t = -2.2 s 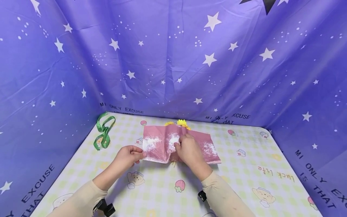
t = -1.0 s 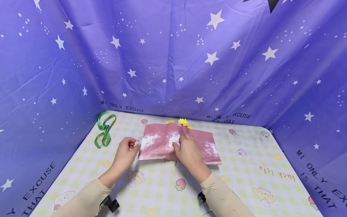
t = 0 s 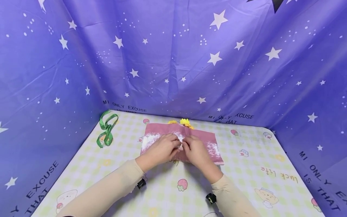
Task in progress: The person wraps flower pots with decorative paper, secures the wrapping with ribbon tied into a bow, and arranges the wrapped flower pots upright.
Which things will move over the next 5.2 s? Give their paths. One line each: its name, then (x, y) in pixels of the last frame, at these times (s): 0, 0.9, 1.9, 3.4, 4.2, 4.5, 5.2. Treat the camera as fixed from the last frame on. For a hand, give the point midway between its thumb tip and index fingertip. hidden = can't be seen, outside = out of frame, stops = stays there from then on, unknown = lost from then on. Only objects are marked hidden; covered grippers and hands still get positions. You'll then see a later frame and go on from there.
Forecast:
left hand: (185, 148) (185, 148) (185, 148) (151, 149) (154, 150) (156, 148) (152, 149)
right hand: (188, 142) (224, 156) (203, 137) (180, 145) (178, 147) stops

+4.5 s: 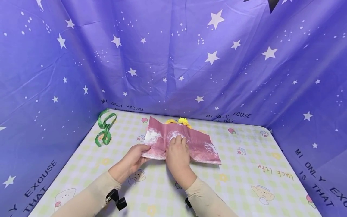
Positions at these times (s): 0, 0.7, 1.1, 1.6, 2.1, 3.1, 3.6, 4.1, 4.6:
pink wrapping paper: (179, 141) (179, 142) (179, 142) (182, 142) (184, 142) (187, 142) stops
left hand: (155, 146) (150, 147) (150, 145) (156, 141) (163, 140) (173, 139) (176, 139) stops

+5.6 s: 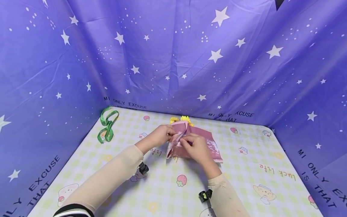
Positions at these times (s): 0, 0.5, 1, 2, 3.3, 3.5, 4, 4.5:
right hand: (185, 141) (187, 142) (188, 143) (181, 151) (188, 158) (188, 158) stops

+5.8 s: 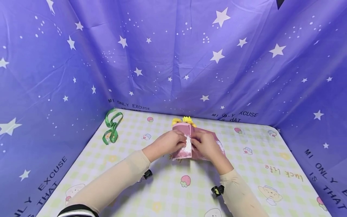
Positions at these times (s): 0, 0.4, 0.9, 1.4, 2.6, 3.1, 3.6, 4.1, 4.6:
right hand: (196, 138) (223, 137) (226, 151) (226, 153) (223, 144) (219, 139) (213, 137) (207, 136) (201, 135)

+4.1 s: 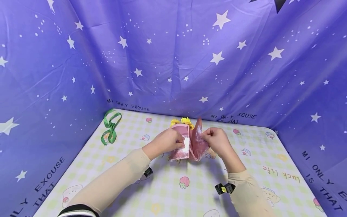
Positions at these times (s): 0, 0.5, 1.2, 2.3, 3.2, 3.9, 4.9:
pink wrapping paper: (189, 142) (186, 142) (184, 142) stops
left hand: (188, 147) (188, 147) (189, 146) (187, 145) (185, 143) (183, 145) (177, 133)
right hand: (207, 137) (200, 136) (193, 137) (189, 137) (186, 138) (185, 138) (188, 140)

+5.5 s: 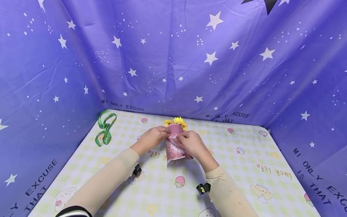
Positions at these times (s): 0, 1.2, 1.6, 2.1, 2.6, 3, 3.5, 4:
left hand: (174, 137) (177, 145) stops
right hand: (185, 140) (183, 139) (183, 144) (190, 153) (186, 158) (194, 162) (197, 164) (196, 166)

